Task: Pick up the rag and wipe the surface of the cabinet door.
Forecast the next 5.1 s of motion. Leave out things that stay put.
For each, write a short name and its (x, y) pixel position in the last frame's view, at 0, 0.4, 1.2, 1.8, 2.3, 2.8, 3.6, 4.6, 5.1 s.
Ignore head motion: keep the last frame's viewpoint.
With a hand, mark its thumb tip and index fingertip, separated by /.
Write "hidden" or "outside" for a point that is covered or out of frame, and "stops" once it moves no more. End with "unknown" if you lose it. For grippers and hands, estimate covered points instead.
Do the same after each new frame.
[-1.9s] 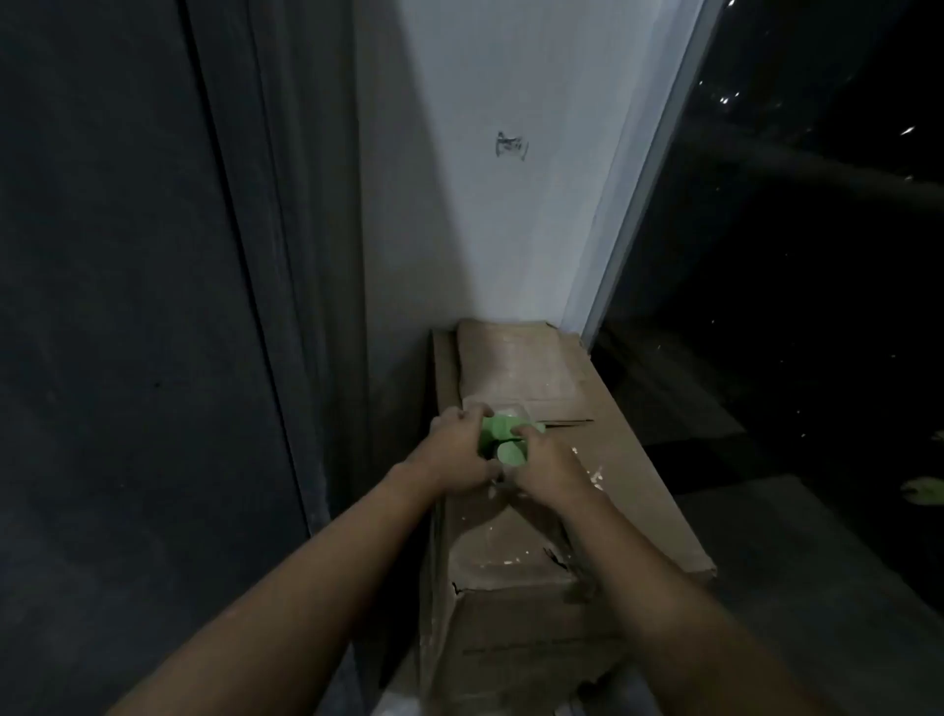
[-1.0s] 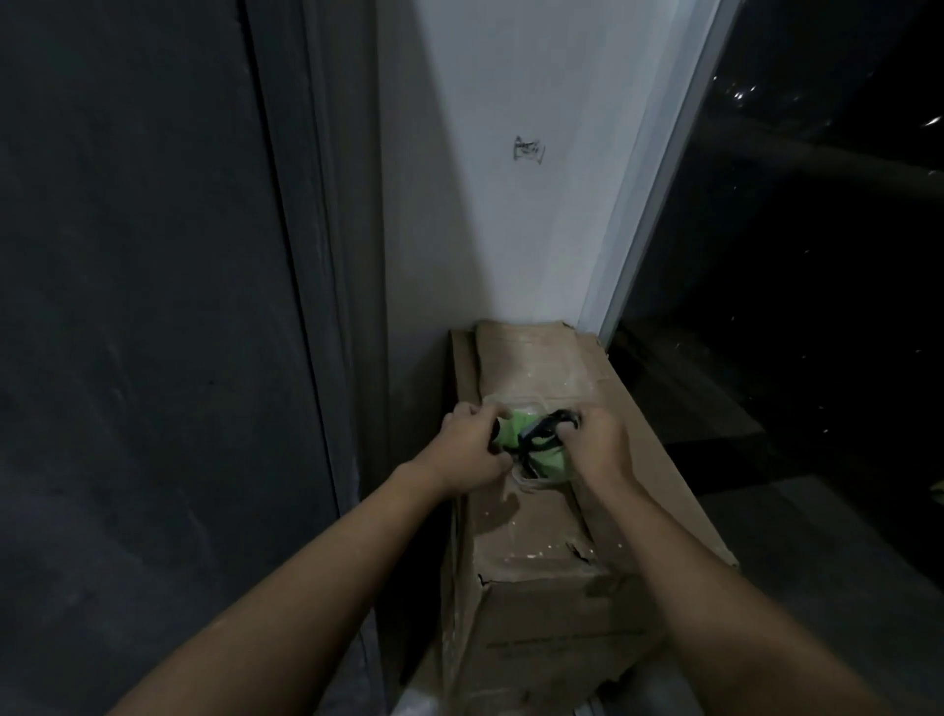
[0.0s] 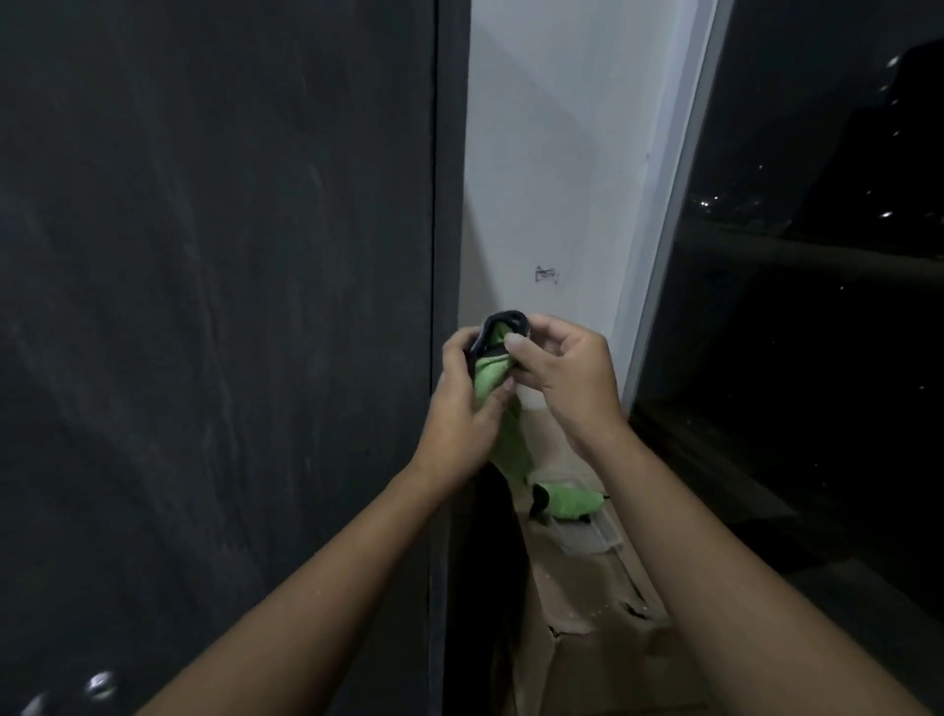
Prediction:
green rag with black trim: (499, 387) (303, 317) (120, 262) (215, 155) (205, 60) outside outside outside outside
left hand: (507, 381)/(485, 329) (268, 261)/(259, 213) (89, 182)/(78, 132) (241, 110)/(226, 21) outside outside outside outside outside
right hand: (511, 343)/(504, 327) (361, 320)/(365, 303) (293, 441)/(304, 409) (305, 314)/(288, 254) (306, 178)/(314, 77) (307, 163)/(313, 54) (136, 33)/outside (119, 46)/outside outside

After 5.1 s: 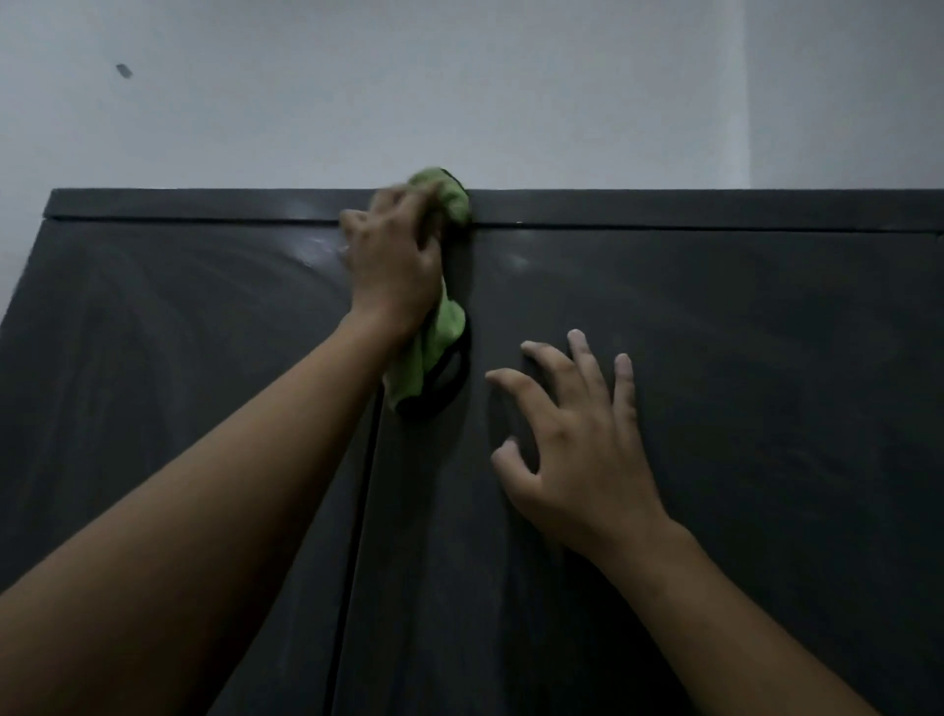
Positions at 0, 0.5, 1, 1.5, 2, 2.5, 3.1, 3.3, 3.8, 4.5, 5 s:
green rag with black trim: (435, 291) (499, 291) (378, 289) (335, 306) (306, 330) (243, 316) (270, 278) (266, 294) (219, 291) (122, 276) (105, 265)
left hand: (432, 215)/(436, 178) (531, 230)/(551, 192) (357, 228)/(369, 175) (321, 254)/(343, 201) (317, 268)/(332, 234) (223, 249)/(223, 211) (260, 205)/(269, 162) (253, 203)/(278, 168) (78, 259)/(86, 191) (14, 287)/(37, 269) (9, 291)/(35, 263)
right hand: (505, 442)/(494, 372) (487, 432)/(486, 365) (485, 439)/(484, 363) (481, 447)/(486, 371) (468, 455)/(464, 382) (338, 401)/(336, 337) (261, 325)/(291, 255) (215, 279)/(268, 180) (186, 255)/(206, 192) (77, 241)/(58, 197) (67, 225)/(45, 192)

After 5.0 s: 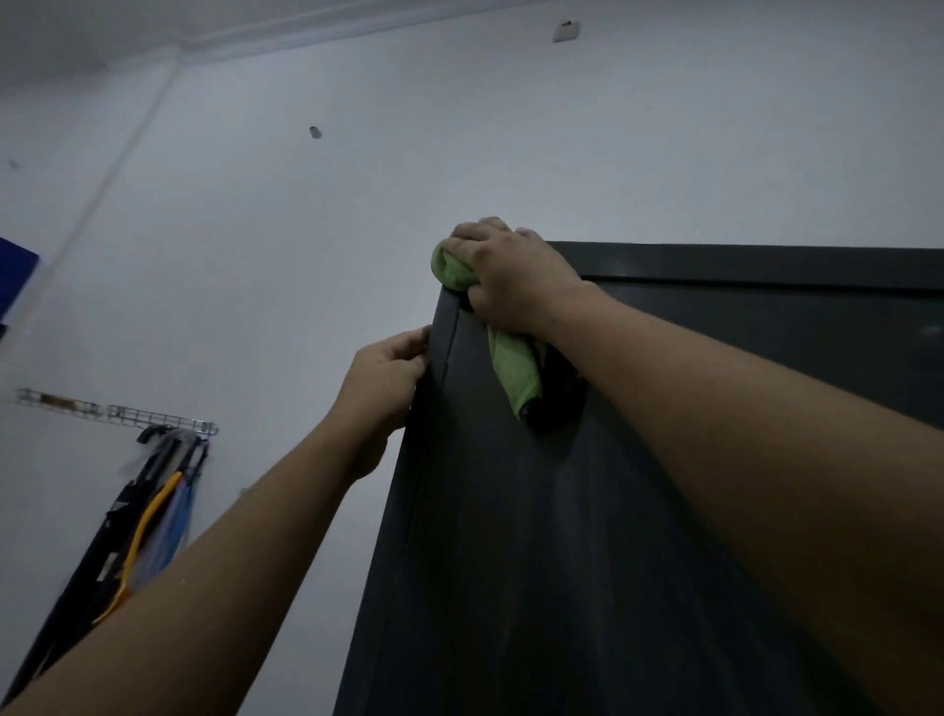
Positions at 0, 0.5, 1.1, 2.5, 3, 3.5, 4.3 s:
green rag with black trim: (501, 328) (503, 402) (552, 388) (564, 377) (606, 363) (683, 467) (589, 596)
left hand: (420, 356)/(444, 324) (397, 384)/(424, 345) (437, 365)/(432, 347) (571, 326)/(571, 274) (627, 293)/(619, 248) (758, 428)/(785, 385) (630, 547)/(648, 492)
right hand: (484, 281)/(450, 244) (470, 352)/(421, 315) (543, 331)/(496, 277) (730, 408)/(684, 348) (792, 381)/(774, 304) (873, 401)/(830, 327) (846, 436)/(826, 353)

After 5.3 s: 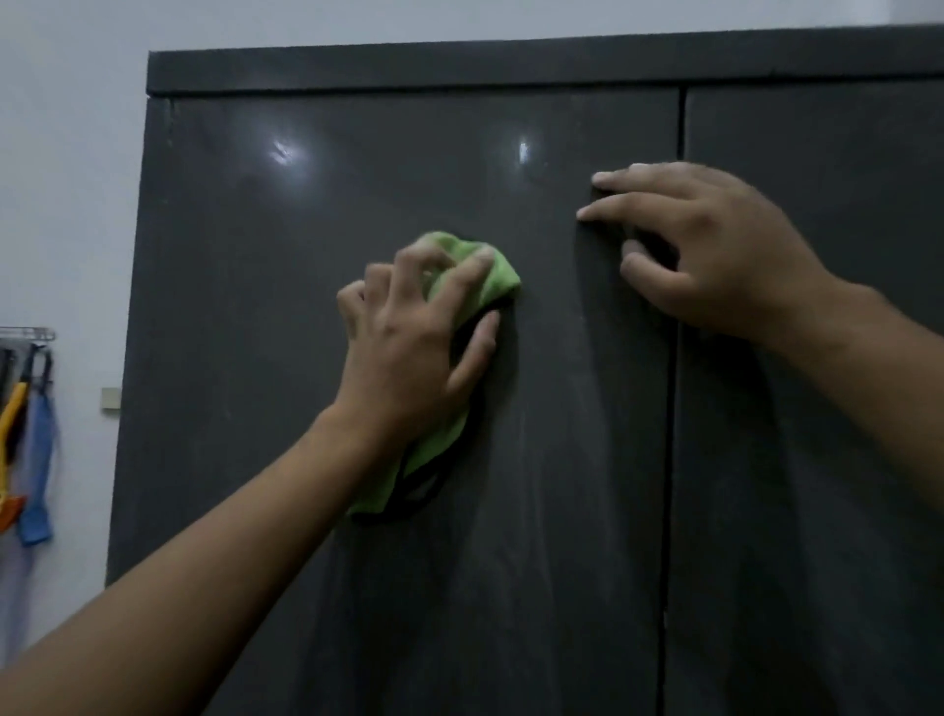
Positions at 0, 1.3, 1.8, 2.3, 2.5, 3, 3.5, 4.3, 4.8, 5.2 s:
green rag with black trim: (440, 372) (562, 212) (550, 187) (700, 257) (753, 279) outside outside outside outside outside
left hand: (489, 317)/(480, 257) (594, 116)/(581, 50) (563, 110)/(572, 30) (777, 123)/(793, 93) (776, 136)/outside (787, 275)/(900, 172) (919, 286)/outside outside/(940, 223) outside outside
right hand: (629, 244)/(584, 210) (735, 301)/(693, 223) (729, 297)/(689, 224) (708, 246)/(795, 75) (686, 215)/(767, 113) (908, 205)/(892, 149) outside outside outside outside

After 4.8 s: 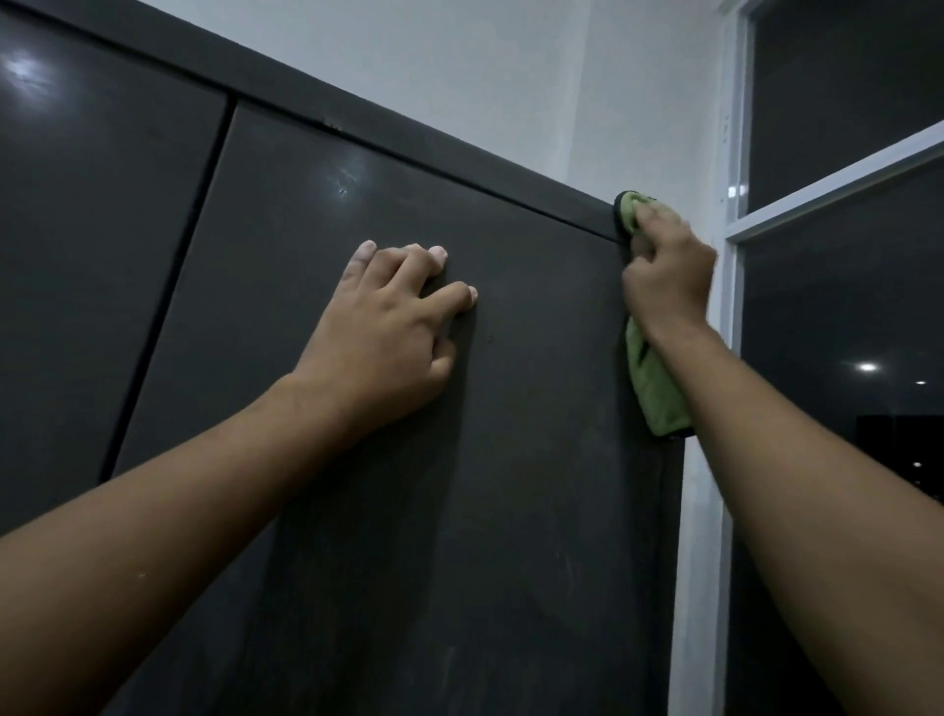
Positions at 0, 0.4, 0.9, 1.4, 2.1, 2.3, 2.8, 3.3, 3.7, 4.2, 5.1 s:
green rag with black trim: (646, 322) (564, 306) (657, 409) (674, 403) (702, 472) (690, 509) (618, 580) (583, 532) (482, 484) (385, 384) (190, 355)
left hand: (448, 336)/(464, 288) (453, 338)/(465, 289) (462, 361)/(480, 288) (470, 365)/(476, 298) (468, 363)/(478, 290) (466, 364)/(477, 293) (469, 357)/(481, 292) (463, 358)/(477, 299) (354, 308)/(403, 264) (98, 254)/(138, 218) outside
right hand: (649, 254)/(635, 207) (559, 243)/(522, 191) (648, 341)/(631, 290) (676, 337)/(648, 290) (676, 391)/(658, 353) (654, 422)/(657, 386) (572, 479)/(558, 442) (559, 425)/(537, 391) (459, 378)/(443, 339) (365, 259)/(346, 222) (166, 212)/(145, 172)

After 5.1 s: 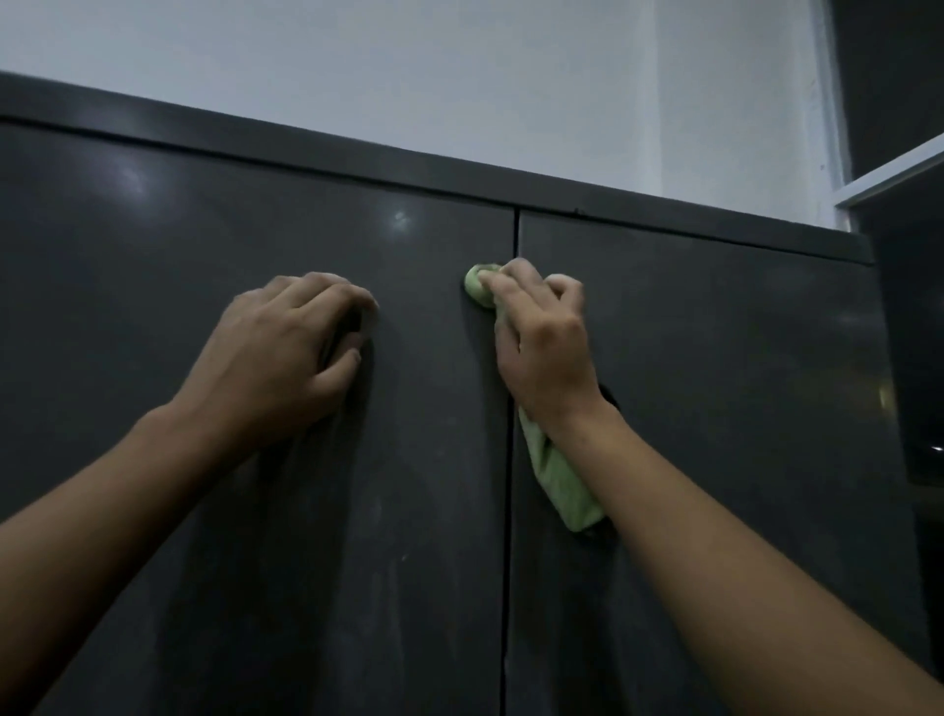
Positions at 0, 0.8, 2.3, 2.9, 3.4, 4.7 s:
green rag with black trim: (538, 406) (359, 464) (41, 276) outside outside outside
left hand: (359, 338)/(370, 297) (365, 379)/(359, 311) (46, 191)/(86, 142) outside/(13, 321) outside outside/(19, 419)
right hand: (509, 307)/(486, 281) (400, 357)/(363, 320) (158, 393)/(106, 356) (255, 423)/(221, 374) (147, 523)/(105, 466) (171, 441)/(132, 390)

